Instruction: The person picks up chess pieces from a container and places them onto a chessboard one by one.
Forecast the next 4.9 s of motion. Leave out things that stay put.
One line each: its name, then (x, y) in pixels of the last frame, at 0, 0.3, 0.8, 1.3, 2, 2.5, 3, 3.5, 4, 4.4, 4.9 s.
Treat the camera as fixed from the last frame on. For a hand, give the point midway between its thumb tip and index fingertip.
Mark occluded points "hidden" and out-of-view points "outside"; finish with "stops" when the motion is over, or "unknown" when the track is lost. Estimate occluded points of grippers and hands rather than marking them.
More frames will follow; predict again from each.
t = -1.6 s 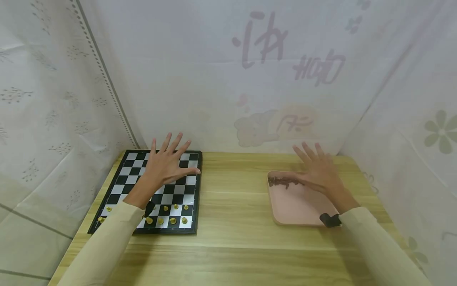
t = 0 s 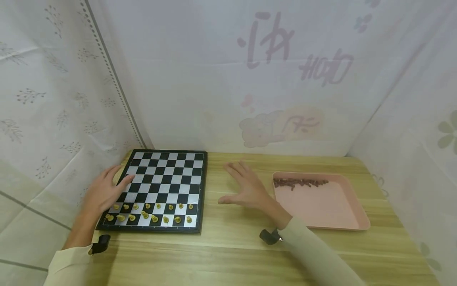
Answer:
black and white chessboard: (159, 188) (159, 188) (159, 188) (159, 188) (159, 188) (159, 189) (160, 189) (165, 189) (170, 189) (175, 189) (181, 189)
left hand: (132, 170) (118, 181) (118, 186) (120, 187) (121, 188) (122, 188) (120, 189) (123, 192) (130, 191) (135, 191) (142, 189)
right hand: (228, 182) (220, 187) (212, 195) (209, 199) (208, 199) (208, 199) (210, 200) (215, 200) (220, 200) (226, 201) (231, 202)

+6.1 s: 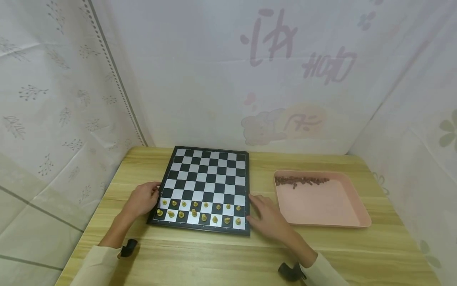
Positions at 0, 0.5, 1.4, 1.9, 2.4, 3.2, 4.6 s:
black and white chessboard: (204, 188) (211, 190) (212, 190) (220, 190) (224, 188) stops
left hand: (165, 189) (172, 191) (173, 192) (182, 193) (186, 193) (186, 193) (190, 175)
right hand: (256, 206) (263, 217) (261, 224) (270, 225) (275, 225) (275, 224) (278, 168)

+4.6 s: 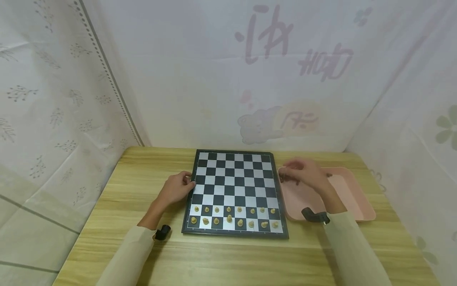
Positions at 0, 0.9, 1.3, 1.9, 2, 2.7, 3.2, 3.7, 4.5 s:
dark brown chess piece: hidden hidden hidden (283, 180) (283, 180) (282, 176) (279, 170) (268, 161) (246, 156)
right hand: (291, 170) (290, 180) (291, 180) (291, 183) (291, 183) (294, 176) (287, 168) (277, 161) (255, 155)

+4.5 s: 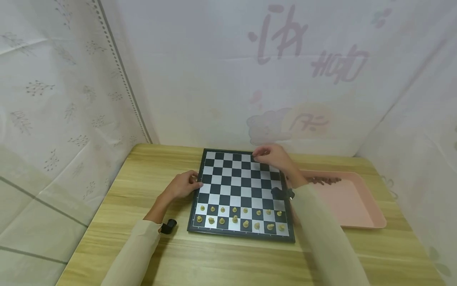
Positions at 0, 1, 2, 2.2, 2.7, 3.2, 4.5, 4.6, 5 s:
dark brown chess piece: (253, 157) (233, 154) (214, 158) (211, 162) stops
left hand: (207, 181) (207, 186) (208, 191) stops
right hand: (263, 156) (241, 154) (222, 159) (219, 161) (218, 163) (221, 162) (286, 165) (293, 166) (308, 174)

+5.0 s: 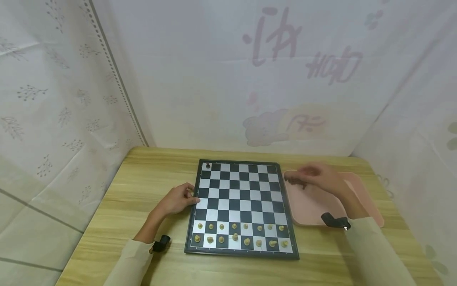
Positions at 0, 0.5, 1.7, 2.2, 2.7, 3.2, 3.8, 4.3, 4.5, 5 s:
right hand: (305, 176) (314, 177) (320, 182) (318, 181) (314, 181) (313, 182) (320, 182) (330, 184) (330, 184) (325, 184)

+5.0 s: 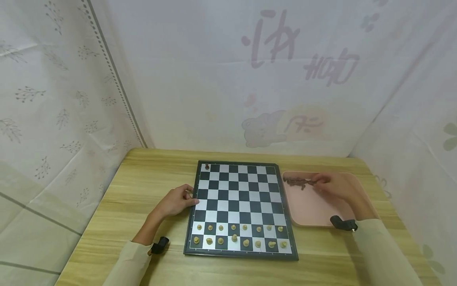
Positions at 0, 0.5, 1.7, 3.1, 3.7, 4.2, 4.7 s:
dark brown chess piece: (311, 183) (311, 183) (311, 185) (307, 178) (292, 171) (278, 167) (265, 162)
right hand: (323, 184) (323, 186) (323, 187) (317, 179) (300, 174) (288, 169) (273, 164)

